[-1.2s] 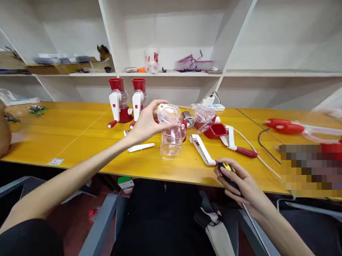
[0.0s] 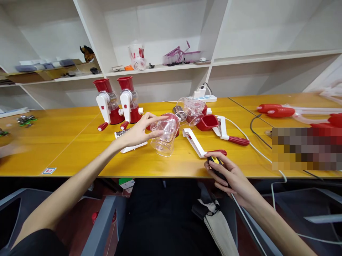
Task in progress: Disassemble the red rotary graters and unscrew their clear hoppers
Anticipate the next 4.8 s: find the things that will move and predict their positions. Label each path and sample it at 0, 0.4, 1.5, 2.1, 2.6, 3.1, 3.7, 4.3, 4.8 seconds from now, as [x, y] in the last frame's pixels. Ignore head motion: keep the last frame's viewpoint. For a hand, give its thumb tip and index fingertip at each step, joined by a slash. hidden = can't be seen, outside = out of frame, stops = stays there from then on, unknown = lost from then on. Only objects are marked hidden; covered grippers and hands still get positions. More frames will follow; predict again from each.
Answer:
clear plastic hopper housing: [165, 136] [165, 135] [151, 126] stops
black and yellow screwdriver: [228, 186] [226, 183] [224, 184] [195, 152] [185, 138] [182, 138] [181, 138] [188, 139] [174, 123]
flat white handle cover: [134, 147] [134, 147] [134, 147] [143, 146] [145, 147] [149, 147] [138, 150] [121, 147] [121, 147]
metal grater drum: [121, 134] [121, 134] [121, 134] [136, 134] [138, 132] [133, 128] [135, 132] [135, 132] [135, 128]
red grater base: [173, 124] [173, 124] [173, 124] [173, 124] [173, 124] [173, 124] [173, 124] [173, 124] [168, 129]
open white crank with red grip: [197, 145] [197, 145] [197, 145] [218, 152] [207, 143] [209, 144] [202, 144] stops
left hand: [163, 132]/[168, 118] [166, 135]/[174, 122] [137, 151]/[126, 125] [139, 149]/[136, 129] [147, 156]/[136, 128] [155, 151]/[144, 125] [134, 153]/[133, 150] [144, 154]/[132, 127] [158, 144]/[145, 125]
right hand: [208, 162]/[204, 156] [208, 162]/[203, 156] [208, 156]/[203, 155] [177, 134]/[178, 135] [178, 140]/[180, 133] [178, 143]/[181, 135] [179, 144]/[182, 135] [181, 143]/[185, 136] [168, 126]/[174, 119]

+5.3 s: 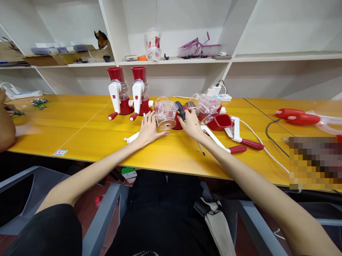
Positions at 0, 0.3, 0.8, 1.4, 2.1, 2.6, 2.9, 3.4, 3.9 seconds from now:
black and yellow screwdriver: [183, 114] [188, 120] [230, 148] [228, 150] [210, 153] [211, 155] [211, 159] [219, 158] [219, 158]
flat white handle cover: [131, 138] [145, 129] [169, 150] [198, 137] [192, 132] stops
left hand: [168, 133]/[158, 113] [151, 139]/[146, 123] [162, 156]/[167, 151] [191, 138]/[192, 137] [181, 139]/[189, 131] [171, 129]/[173, 105] [165, 126]/[173, 105] [159, 136]/[153, 125] [162, 134]/[156, 134]
right hand: [177, 118]/[182, 113] [181, 126]/[187, 122] [224, 153]/[233, 151] [226, 155]/[234, 151] [206, 156]/[214, 151] [207, 156]/[216, 153] [207, 156]/[215, 157] [209, 150]/[217, 159] [210, 150]/[219, 159]

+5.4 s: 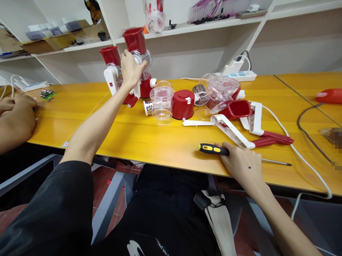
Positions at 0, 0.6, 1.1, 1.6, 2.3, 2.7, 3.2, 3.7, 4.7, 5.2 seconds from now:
clear plastic hopper housing: [162, 102] [162, 102] [162, 102] [162, 102] [162, 102] [162, 102] [162, 102] [162, 102] [163, 94] [160, 94]
black and yellow screwdriver: [226, 151] [225, 151] [222, 151] [227, 152] [228, 152] [230, 151] [225, 143] [222, 141] stops
red rotary grater: [139, 63] [155, 74] [206, 108] [190, 115] [188, 121] stops
red food pusher: [135, 40] [155, 43] [218, 53] [195, 81] [197, 89] [198, 90] [197, 89] [198, 89] [213, 98] [213, 98]
white crank with red grip: [136, 90] [141, 105] [155, 142] [151, 140] [153, 124] [153, 123] [152, 126] stops
right hand: [217, 147]/[223, 152] [217, 146]/[224, 151] [215, 151]/[227, 150] [220, 153]/[231, 149] [219, 152]/[231, 150] [220, 151]/[232, 151] [217, 146]/[226, 141] [216, 146]/[223, 139] [213, 146]/[221, 135] [213, 146]/[220, 138]

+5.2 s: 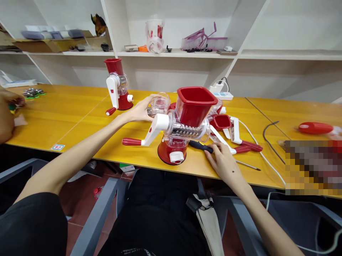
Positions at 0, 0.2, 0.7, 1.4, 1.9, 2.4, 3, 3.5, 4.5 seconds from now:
clear plastic hopper housing: [160, 105] [159, 104] [160, 103] [159, 103] [159, 102] [160, 99] [161, 97] stops
black and yellow screwdriver: [209, 149] [209, 149] [199, 150] stops
metal grater drum: [151, 112] [151, 110] [148, 110] [149, 114] [147, 105] stops
left hand: [159, 122]/[162, 97] [159, 120]/[162, 96] [155, 121]/[157, 90] [161, 123]/[153, 98] [163, 126]/[153, 99] [165, 122]/[154, 96] [165, 118]/[154, 95] stops
right hand: [203, 152]/[209, 146] [204, 153]/[209, 146] [213, 146]/[218, 137] [184, 87]/[184, 81] [165, 94]/[163, 91] [158, 100]/[159, 98] [166, 91]/[165, 87] unknown

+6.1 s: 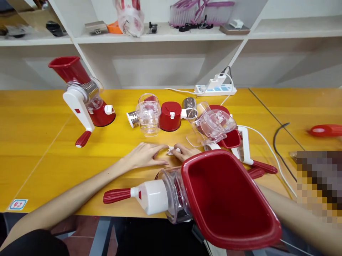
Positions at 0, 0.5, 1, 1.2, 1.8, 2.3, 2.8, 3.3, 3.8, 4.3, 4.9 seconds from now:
black and yellow screwdriver: [192, 170] [192, 170] [192, 170] [192, 170] [192, 170] [242, 198] [227, 192] [223, 192] hidden hidden hidden
flat white handle cover: hidden [160, 144] [141, 142] [137, 166] [137, 166] [137, 166] [137, 166] [137, 166] [137, 166] [137, 166] hidden
red rotary grater: [187, 193] [187, 193] [187, 193] [187, 193] [193, 193] [183, 191] [181, 190] [183, 192] [184, 192] [181, 190] [174, 194]
red food pusher: [229, 198] [229, 198] [229, 198] [229, 198] [191, 137] [180, 140] [180, 140] [184, 143] [185, 144] [211, 214] [235, 198]
white crank with red grip: [144, 196] [144, 196] [144, 196] [144, 196] [143, 182] [140, 170] [138, 168] [140, 167] [141, 166] [140, 166] [130, 175]

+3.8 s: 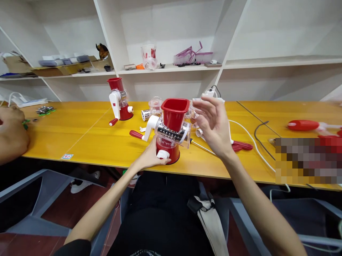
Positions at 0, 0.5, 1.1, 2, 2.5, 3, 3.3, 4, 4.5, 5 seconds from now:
red food pusher: [175, 113] [174, 112] [200, 135] [189, 139] hidden hidden hidden hidden hidden hidden
white crank with red grip: [149, 129] [148, 129] [142, 132] [143, 132] [144, 133] [144, 133] [144, 132] [147, 133] [146, 133] hidden
left hand: [170, 160]/[163, 135] [170, 160]/[164, 137] [165, 161]/[157, 138] [166, 162]/[159, 140] [169, 163]/[159, 136] [167, 162]/[157, 136] [156, 158]/[153, 143] [150, 131]/[151, 132] [148, 131]/[148, 133] unknown
right hand: [194, 118]/[197, 101] [164, 114]/[177, 91] [194, 133]/[201, 123] [190, 135]/[192, 123] [172, 141]/[179, 120] [175, 140]/[180, 120] [176, 140]/[180, 120] stops

